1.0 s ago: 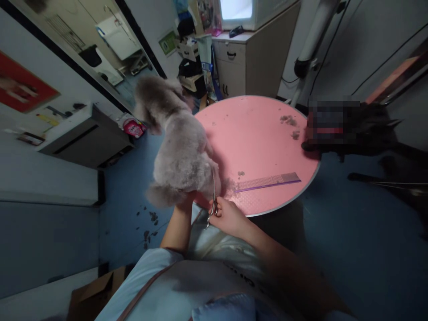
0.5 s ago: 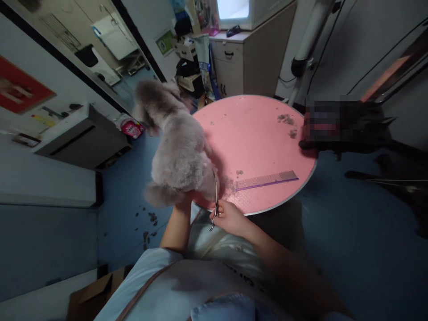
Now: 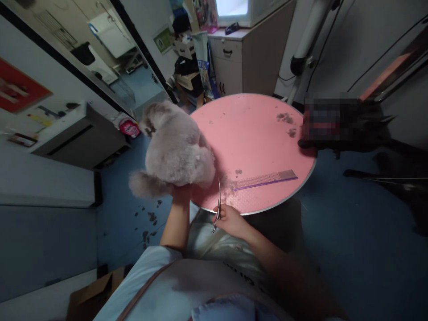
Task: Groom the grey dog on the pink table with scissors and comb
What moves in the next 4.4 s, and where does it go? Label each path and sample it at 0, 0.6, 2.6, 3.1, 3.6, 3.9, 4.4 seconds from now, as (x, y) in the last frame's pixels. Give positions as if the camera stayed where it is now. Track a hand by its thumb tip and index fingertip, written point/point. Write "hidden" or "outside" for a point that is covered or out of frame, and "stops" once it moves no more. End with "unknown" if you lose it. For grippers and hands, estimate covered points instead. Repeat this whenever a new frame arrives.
curved metal grooming scissors: (219, 207) (254, 177) (213, 161) (207, 183) (209, 184) (236, 179) (196, 165)
purple metal-toothed comb: (265, 180) (265, 180) (184, 145) (193, 181) (194, 182) (222, 176) (221, 168)
fluffy grey dog: hidden (168, 145) (181, 126) (177, 126) stops
right hand: (213, 224)/(213, 213) (255, 179)/(267, 180) (198, 150)/(197, 152) (191, 189)/(197, 191) (192, 192)/(198, 192) (222, 183)/(227, 192) (200, 174)/(199, 171)

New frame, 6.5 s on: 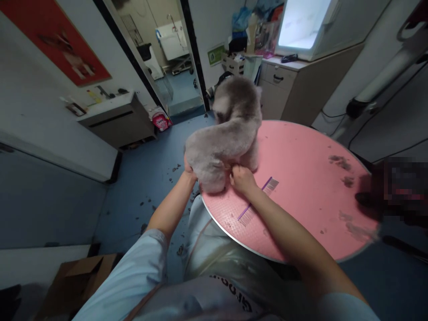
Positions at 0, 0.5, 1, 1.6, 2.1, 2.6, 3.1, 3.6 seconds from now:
curved metal grooming scissors: (229, 167) (228, 164) (227, 164) (208, 190) (210, 192) (215, 195) stops
right hand: (232, 173)/(231, 171) (234, 171)/(232, 168) (234, 172)/(231, 167) (205, 202)/(209, 197) (202, 200)/(205, 195) (205, 207)/(208, 201) (206, 211)/(208, 204) (204, 213)/(208, 206)

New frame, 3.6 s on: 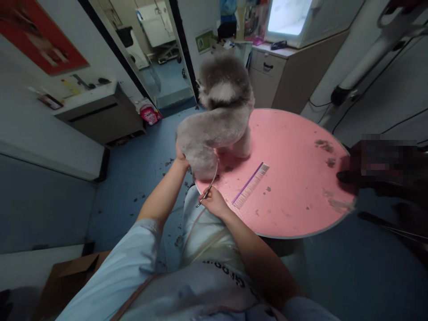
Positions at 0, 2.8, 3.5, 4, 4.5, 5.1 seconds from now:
curved metal grooming scissors: (211, 185) (212, 192) (204, 184) (209, 186) (245, 199) (261, 191)
purple metal-toothed comb: (250, 185) (250, 185) (250, 185) (250, 185) (250, 185) (263, 183)
right hand: (200, 200)/(203, 193) (204, 205)/(206, 197) (195, 195)/(198, 190) (194, 200)/(200, 194) (250, 201)/(258, 202) (268, 203)/(273, 199)

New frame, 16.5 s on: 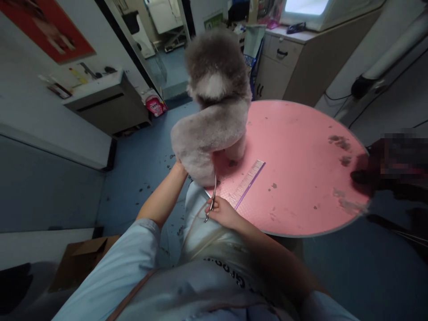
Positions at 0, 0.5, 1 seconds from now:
curved metal grooming scissors: (213, 198) (214, 199) (223, 203)
right hand: (207, 215)/(208, 205) (207, 216)/(208, 206) (229, 205)/(234, 211)

